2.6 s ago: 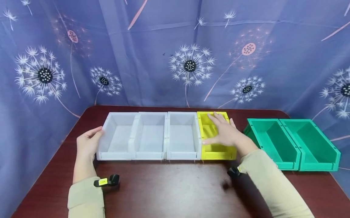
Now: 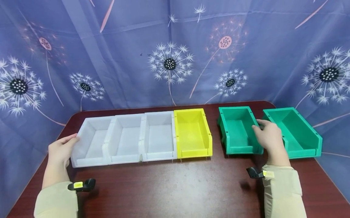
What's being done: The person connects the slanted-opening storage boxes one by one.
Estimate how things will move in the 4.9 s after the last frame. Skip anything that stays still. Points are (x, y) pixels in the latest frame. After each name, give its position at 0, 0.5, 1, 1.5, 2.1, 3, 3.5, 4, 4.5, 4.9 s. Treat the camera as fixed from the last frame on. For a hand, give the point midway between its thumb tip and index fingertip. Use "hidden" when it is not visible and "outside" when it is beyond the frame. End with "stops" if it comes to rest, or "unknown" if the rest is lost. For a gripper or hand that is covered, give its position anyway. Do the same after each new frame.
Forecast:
green plastic storage bin: (240, 130) (235, 121) (229, 122) (229, 121) (228, 122) (225, 122) stops
right hand: (257, 122) (255, 115) (249, 114) (250, 113) (248, 114) (234, 115) (229, 119) (216, 117) (213, 116) (211, 116)

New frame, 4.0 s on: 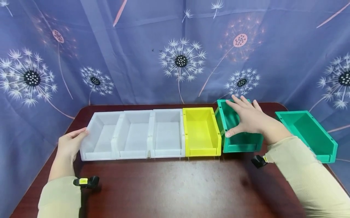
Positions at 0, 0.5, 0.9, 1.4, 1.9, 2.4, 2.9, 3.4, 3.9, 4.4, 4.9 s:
green plastic storage bin: (240, 126) (238, 125) (238, 126) (235, 131) stops
green plastic storage bin: (307, 135) (307, 135) (307, 135) (307, 135) (307, 135) (307, 135) (307, 135) (307, 135) (302, 137) (299, 137) (286, 132)
right hand: (228, 117) (224, 116) (222, 116) (220, 121) (219, 122) (219, 122) (225, 124) (246, 119) (308, 119) (328, 137) (310, 129)

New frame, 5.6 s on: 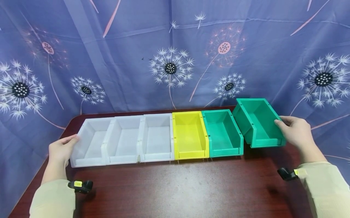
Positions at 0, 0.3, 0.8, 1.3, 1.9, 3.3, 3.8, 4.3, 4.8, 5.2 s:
green plastic storage bin: (260, 122) (259, 123) (260, 122) (259, 124) (258, 123) (257, 123) (254, 125) (253, 127) (252, 128) (250, 128)
right hand: (279, 118) (279, 118) (279, 118) (276, 118) (267, 117) (246, 112) (244, 116) unknown

